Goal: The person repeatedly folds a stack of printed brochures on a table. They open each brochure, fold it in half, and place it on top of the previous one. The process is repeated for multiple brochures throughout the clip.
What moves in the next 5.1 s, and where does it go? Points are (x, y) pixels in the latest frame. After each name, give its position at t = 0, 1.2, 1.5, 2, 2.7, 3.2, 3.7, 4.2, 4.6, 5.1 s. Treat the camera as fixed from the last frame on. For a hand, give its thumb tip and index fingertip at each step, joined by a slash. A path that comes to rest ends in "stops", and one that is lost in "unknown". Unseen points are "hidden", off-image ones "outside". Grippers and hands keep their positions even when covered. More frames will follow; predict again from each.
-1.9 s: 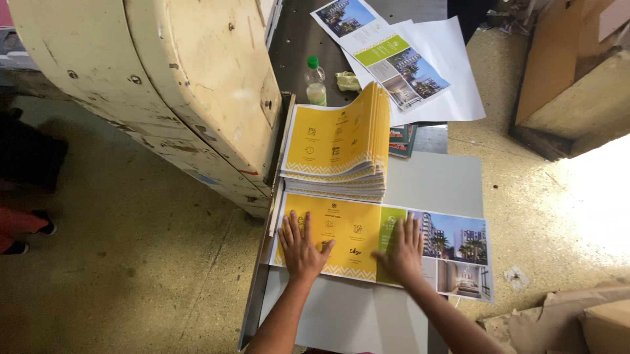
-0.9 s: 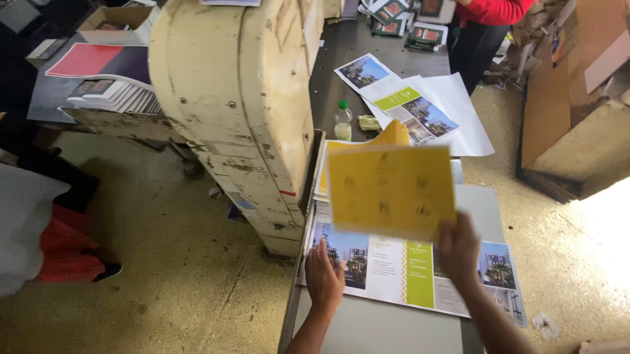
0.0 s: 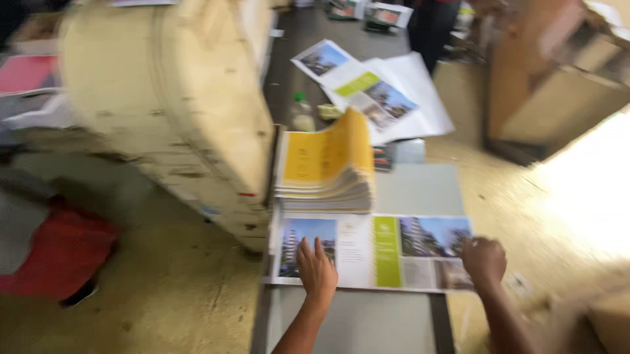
brochure with yellow cover: (372, 253) (374, 252) (378, 251) (378, 249) (376, 249) (376, 249) (374, 249) (365, 251) (365, 248) (331, 248)
left hand: (329, 260)/(316, 239) (473, 240)/(449, 220) (473, 237)/(454, 226) (467, 235)/(453, 227) (454, 236)/(456, 219) (470, 237)/(456, 218) (458, 235)/(446, 224) (462, 246)/(457, 238) (358, 244)/(360, 234) (304, 248)/(294, 239)
right hand: (469, 241)/(471, 248) (465, 288)/(463, 294) (466, 287)/(465, 290) (469, 290)/(468, 292) (469, 292)/(470, 293) (469, 291)/(472, 293) (472, 291)/(477, 294) (473, 261)/(468, 251) (411, 259)/(406, 235) (356, 257)/(352, 237)

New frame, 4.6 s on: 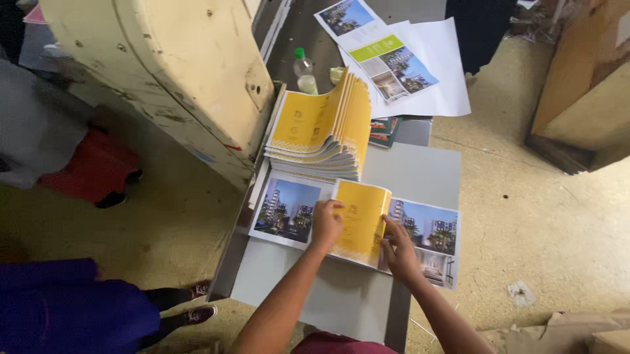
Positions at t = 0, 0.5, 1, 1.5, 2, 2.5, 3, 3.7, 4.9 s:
brochure with yellow cover: (345, 220) (314, 214) (311, 215) (310, 217) (311, 216) (312, 216) (347, 114) (317, 124) (317, 124)
brochure with yellow cover: (425, 239) (425, 239) (425, 239) (425, 239) (425, 239) (425, 239) (425, 239) (425, 239) (347, 224)
left hand: (338, 215)/(342, 205) (282, 208)/(275, 197) (307, 215)/(278, 189) (306, 215)/(277, 188) (310, 217)/(282, 191) (308, 215)/(278, 189) (286, 237)/(282, 206) (298, 238)/(288, 210) (457, 245)/(465, 240)
right hand: (384, 240)/(385, 215) (327, 226)/(327, 206) (326, 244)/(332, 211) (347, 194)/(378, 179) (339, 235)/(373, 203) (341, 236)/(353, 232) (367, 151)/(386, 127) (395, 160)/(406, 156) (449, 282)/(458, 293)

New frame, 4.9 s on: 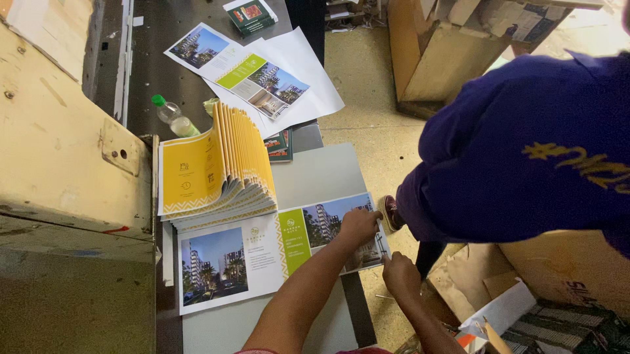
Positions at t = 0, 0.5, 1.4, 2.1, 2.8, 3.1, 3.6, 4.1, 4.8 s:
brochure with yellow cover: (281, 248) (282, 252) (283, 249) (282, 249) (281, 249) (280, 250) (279, 250) (276, 250) (242, 257)
left hand: (376, 223)/(381, 216) (373, 218)/(356, 204) (367, 211)/(355, 202) (368, 212)/(356, 199) (365, 213)/(356, 202) (357, 219)/(348, 207) (376, 225)/(355, 208) (259, 251)/(260, 242) (226, 264)/(199, 252)
right hand: (384, 257)/(394, 262) (377, 263)/(373, 268) (378, 264)/(383, 266) (379, 263)/(381, 267) (379, 265)/(382, 266) (379, 265)/(383, 267) (384, 248)/(395, 252) (314, 253)/(305, 232) (264, 266)/(257, 247)

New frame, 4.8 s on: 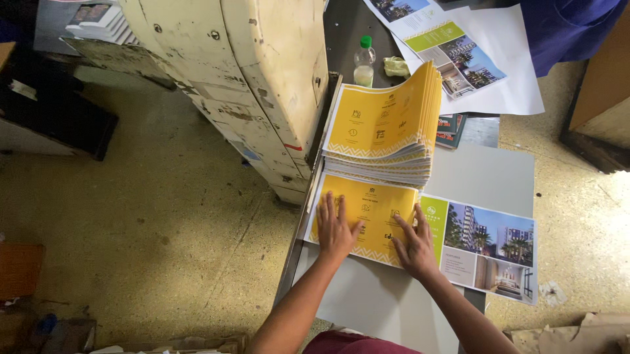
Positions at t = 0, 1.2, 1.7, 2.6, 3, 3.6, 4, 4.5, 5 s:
brochure with yellow cover: (364, 218) (363, 221) (364, 218) (391, 112) (385, 120) stops
brochure with yellow cover: (478, 247) (478, 247) (478, 247) (478, 247) (478, 247) (401, 227) stops
left hand: (366, 219)/(342, 196) (370, 218)/(344, 190) (370, 219)/(344, 190) (360, 229)/(335, 200) (360, 230)/(333, 202) (529, 272)/(553, 266) (525, 253)/(534, 256) (541, 254)/(526, 221) (542, 241)/(519, 225)
right hand: (394, 238)/(394, 217) (408, 232)/(444, 202) (405, 256)/(424, 231) (428, 126)/(429, 113) (528, 227)/(521, 250) (534, 289)/(535, 284) (538, 304)/(537, 296) (525, 297)/(529, 313) (518, 298)/(524, 304)

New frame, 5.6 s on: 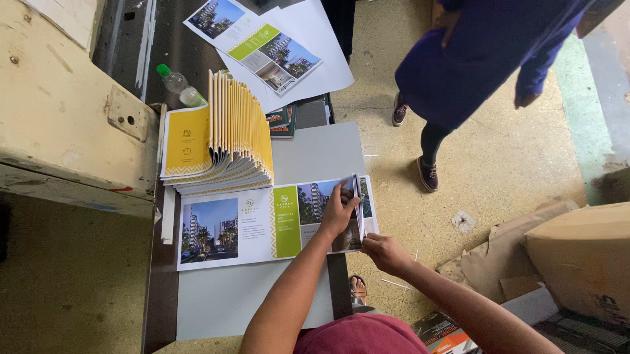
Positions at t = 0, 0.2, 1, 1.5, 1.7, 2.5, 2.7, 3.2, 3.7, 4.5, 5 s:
brochure with yellow cover: (273, 223) (272, 223) (272, 223) (272, 222) (271, 222) (270, 222) (270, 223) (292, 221) (219, 232) stops
left hand: (356, 195)/(345, 180) (343, 197)/(349, 183) (355, 195)/(349, 183) (353, 195)/(347, 185) (355, 196)/(348, 183) (348, 202)/(353, 186) (360, 200)/(350, 188) (295, 214)/(293, 207) (201, 238)/(189, 225) (226, 232)/(210, 210) (232, 233)/(203, 206)
right hand: (361, 249)/(368, 253) (360, 249)/(365, 252) (360, 249)/(365, 251) (360, 250)/(365, 251) (361, 251)/(365, 252) (361, 250)/(366, 253) (360, 251)/(378, 258) (324, 229)/(317, 208) (251, 237)/(241, 220) (249, 239)/(242, 221) (270, 228)/(289, 196)

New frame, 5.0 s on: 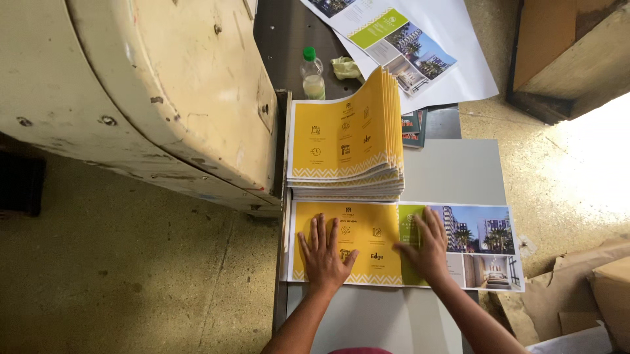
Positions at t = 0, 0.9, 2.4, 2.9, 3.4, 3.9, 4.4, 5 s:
brochure with yellow cover: (345, 243) (345, 241) (356, 136) stops
brochure with building photos: (461, 246) (461, 246) (461, 246) (373, 234) (377, 238) (380, 239) (385, 239) (390, 240)
left hand: (358, 249)/(335, 217) (358, 249)/(338, 218) (350, 266)/(333, 239) (506, 247)/(509, 244) (515, 252)/(525, 235) (521, 238)/(490, 213) (506, 231)/(490, 214) (511, 228)/(498, 197)
right hand: (394, 248)/(417, 215) (392, 291)/(429, 243) (510, 233)/(513, 242) (510, 287)/(511, 280) (510, 284)/(505, 292) (493, 288)/(489, 290) (509, 292)/(513, 296) (507, 291)/(512, 297)

